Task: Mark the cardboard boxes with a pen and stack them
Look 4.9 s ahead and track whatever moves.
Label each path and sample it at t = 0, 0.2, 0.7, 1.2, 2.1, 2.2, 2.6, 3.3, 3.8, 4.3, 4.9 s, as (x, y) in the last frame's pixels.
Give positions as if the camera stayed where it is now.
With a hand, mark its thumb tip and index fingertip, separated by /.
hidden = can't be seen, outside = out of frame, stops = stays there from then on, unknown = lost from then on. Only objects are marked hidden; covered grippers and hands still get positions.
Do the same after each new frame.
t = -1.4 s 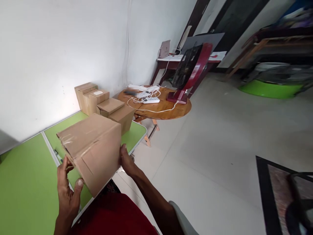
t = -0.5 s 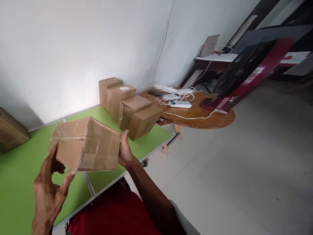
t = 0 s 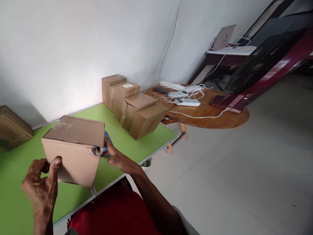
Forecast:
cardboard box with a torn corner: (74, 150) (74, 156) (77, 176) (75, 182) (80, 176) (81, 175) (80, 173) (79, 175) (75, 175) (71, 175) (81, 174)
black and clear pen: (79, 138) (79, 138) (79, 138) (79, 138) (79, 138) (79, 138) (79, 138) (79, 138) (79, 138) (82, 142) (108, 140)
left hand: (60, 157)/(54, 164) (63, 159)/(57, 170) (65, 156)/(49, 152) (70, 164)/(54, 160) (76, 166)/(61, 155) (77, 167)/(62, 156) (76, 163)/(61, 153) (75, 165)/(59, 155) unknown

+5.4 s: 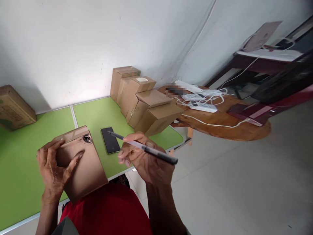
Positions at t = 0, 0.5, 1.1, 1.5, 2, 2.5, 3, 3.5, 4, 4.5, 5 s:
cardboard box with a torn corner: (81, 163) (81, 164) (81, 164) (81, 164) (80, 163) (80, 163) (80, 165) (71, 167) (70, 170) (79, 167) (81, 169)
black and clear pen: (143, 147) (120, 152) hidden hidden (101, 143) (99, 149) stops
black smartphone: (111, 140) (111, 140) (111, 140) (111, 140) (111, 140) (110, 138) (113, 145) (101, 162) (92, 168) (114, 141) (115, 145)
left hand: (77, 151)/(64, 141) (78, 151)/(64, 141) (77, 151)/(64, 142) (77, 151)/(64, 141) (76, 150)/(62, 138) (77, 150)/(62, 138) (76, 152)/(62, 142) (75, 153)/(62, 142) (72, 154)/(62, 143) (75, 152)/(62, 142) (74, 158)/(60, 148)
right hand: (144, 142)/(123, 144) (116, 146)/(102, 141) (95, 150)/(90, 149) (115, 133)/(110, 134) (95, 142)/(93, 145) (103, 147)/(113, 139) (110, 148)/(113, 146) (106, 177)/(92, 155) (103, 179)/(86, 166) (116, 138)/(118, 144) (119, 145)/(120, 147)

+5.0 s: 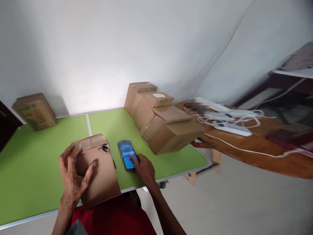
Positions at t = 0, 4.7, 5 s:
cardboard box with a torn corner: (97, 171) (47, 123) (47, 123)
printed cardboard box with a round hole: (177, 136) (79, 158) (85, 164)
left hand: (91, 160)/(81, 149) (63, 156)/(63, 147) (74, 155)/(69, 155)
right hand: (132, 157)/(132, 158) (90, 151)/(100, 154) (88, 151)/(96, 143)

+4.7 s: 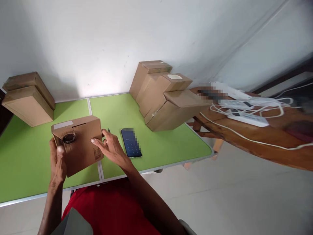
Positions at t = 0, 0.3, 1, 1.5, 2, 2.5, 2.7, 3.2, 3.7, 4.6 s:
printed cardboard box with a round hole: (78, 145) (84, 150) (75, 149) (82, 149) (94, 150) (100, 155) (98, 154) (98, 154) (86, 150) (88, 149)
black and clear pen: (109, 131) (109, 131) (109, 131) (111, 137) (116, 138) (109, 147) (115, 147) (112, 138) (111, 132) (110, 138)
left hand: (60, 143)/(61, 133) (73, 142)/(67, 141) (66, 143)/(61, 141) (79, 150)/(68, 142) (90, 150)/(78, 139) (97, 153)/(84, 140) (95, 153)/(84, 140) (95, 152)/(83, 140) (81, 148)/(73, 144) (83, 151)/(73, 144)
right hand: (90, 138)/(101, 141) (87, 138)/(96, 129) (92, 135)/(94, 126) (112, 139)/(109, 140) (110, 131)/(107, 133) (96, 145)/(93, 147) (103, 144)/(102, 147) (99, 136)/(97, 137) (111, 135)/(112, 135) (124, 145)/(128, 144)

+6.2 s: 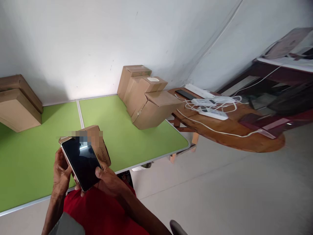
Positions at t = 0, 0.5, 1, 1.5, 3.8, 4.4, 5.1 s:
printed cardboard box with a round hole: hidden (78, 153) (74, 156) (62, 163) hidden (28, 116) (28, 116)
taped cardboard box with a crumpled end: (156, 110) (156, 110) (156, 110) (156, 110) (158, 105) (116, 130) (77, 150)
black smartphone: (82, 162) (120, 134) (117, 139) (118, 136) stops
right hand: (95, 168)/(81, 163) (120, 129)/(119, 136) (122, 139)/(122, 144) (85, 160)/(86, 151) (173, 111)/(164, 108) (130, 113)/(119, 123) (101, 133)/(92, 130)

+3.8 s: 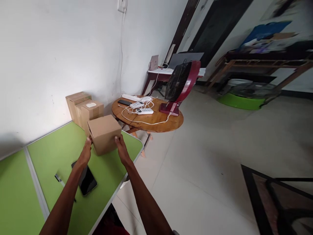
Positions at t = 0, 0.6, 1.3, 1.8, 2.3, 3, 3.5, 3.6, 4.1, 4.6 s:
taped cardboard box with a crumpled end: (105, 134) (73, 183) outside outside outside outside outside outside outside outside
black and clear pen: (63, 184) (63, 184) (63, 184) (63, 184) (63, 184) (63, 184) (60, 191) (65, 187) outside outside
left hand: (89, 138)/(94, 134) (29, 223)/(42, 191) unknown
right hand: (117, 135)/(113, 130) (82, 155)/(76, 168) (44, 212)/(44, 198) outside/(38, 225) outside/(3, 234) (34, 221)/(31, 207) (61, 195)/(63, 199) (54, 194)/(62, 199) outside outside

